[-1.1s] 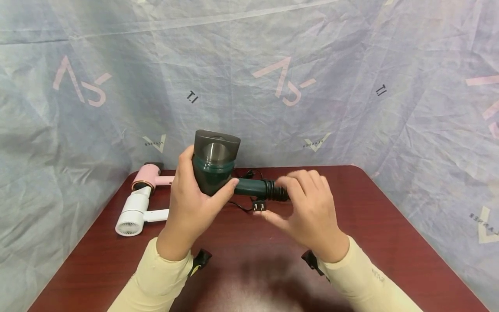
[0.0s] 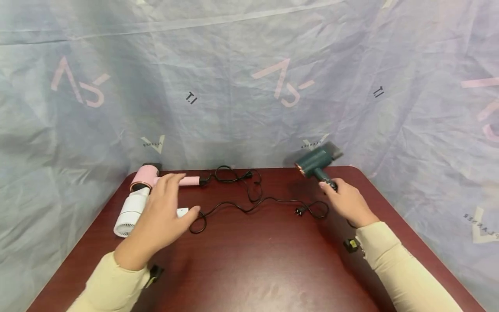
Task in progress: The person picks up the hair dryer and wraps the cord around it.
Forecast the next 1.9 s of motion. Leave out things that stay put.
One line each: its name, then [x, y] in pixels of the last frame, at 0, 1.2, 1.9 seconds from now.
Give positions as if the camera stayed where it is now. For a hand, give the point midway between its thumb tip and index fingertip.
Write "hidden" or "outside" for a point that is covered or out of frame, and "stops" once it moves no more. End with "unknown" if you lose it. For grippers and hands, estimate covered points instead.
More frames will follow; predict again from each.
dark green hair dryer: [318, 164] [343, 178] [343, 178]
left hand: [191, 191] [135, 221] [138, 223]
right hand: [325, 184] [345, 203] [349, 197]

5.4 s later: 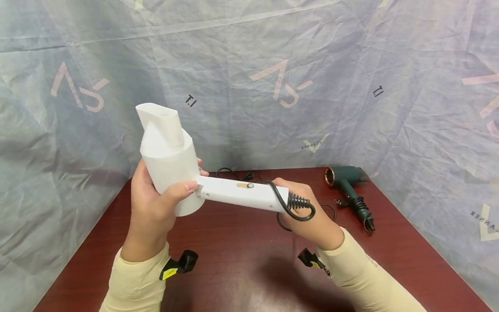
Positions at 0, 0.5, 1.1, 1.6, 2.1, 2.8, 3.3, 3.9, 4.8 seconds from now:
white hair dryer: [179, 172] [152, 156] [140, 150] [150, 156] [171, 158] [193, 172] [196, 179] [190, 176] [181, 166]
left hand: [187, 166] [159, 151] [146, 142] [157, 146] [175, 147] [196, 165] [201, 176] [198, 171] [190, 158]
right hand: [267, 196] [260, 200] [256, 206] [266, 205] [275, 193] [281, 188] [283, 187] [277, 188] [274, 201]

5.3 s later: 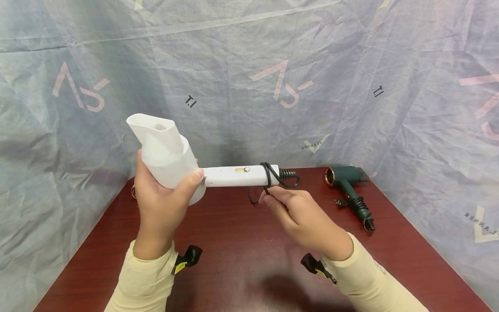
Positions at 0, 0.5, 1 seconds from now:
white hair dryer: [177, 165] [166, 159] [172, 159]
left hand: [185, 159] [174, 150] [177, 151]
right hand: [263, 204] [264, 216] [264, 217]

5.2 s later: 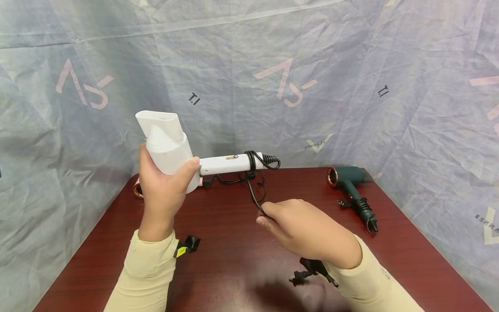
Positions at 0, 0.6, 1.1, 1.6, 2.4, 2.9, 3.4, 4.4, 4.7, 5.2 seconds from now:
white hair dryer: [175, 158] [189, 160] [195, 164] [197, 167] [196, 168] [191, 166] [188, 163] [172, 154] [170, 155] [176, 156]
left hand: [182, 149] [191, 153] [198, 157] [200, 161] [203, 162] [197, 156] [193, 153] [178, 145] [176, 146] [182, 148]
right hand: [268, 225] [269, 202] [273, 189] [275, 177] [268, 179] [261, 189] [260, 199] [267, 217] [267, 219] [271, 219]

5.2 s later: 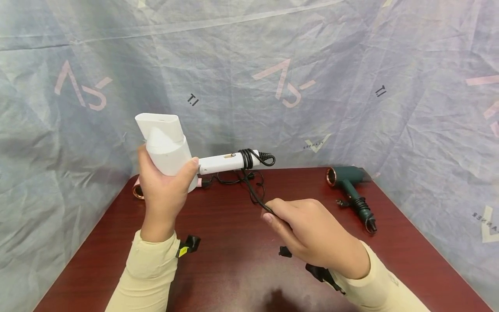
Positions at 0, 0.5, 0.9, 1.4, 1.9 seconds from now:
white hair dryer: [175, 158] [191, 162] [203, 168] [213, 174] [214, 176]
left hand: [180, 150] [194, 155] [206, 161] [217, 171] [221, 175]
right hand: [269, 220] [273, 217] [289, 192] [292, 182] [291, 176]

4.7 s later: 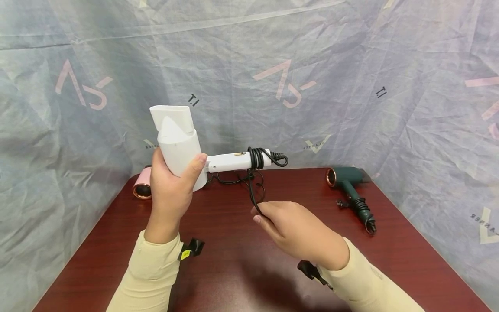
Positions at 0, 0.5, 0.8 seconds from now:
white hair dryer: [186, 154] [194, 160] [199, 163]
left hand: [192, 149] [197, 154] [203, 159]
right hand: [257, 220] [266, 219] [271, 202]

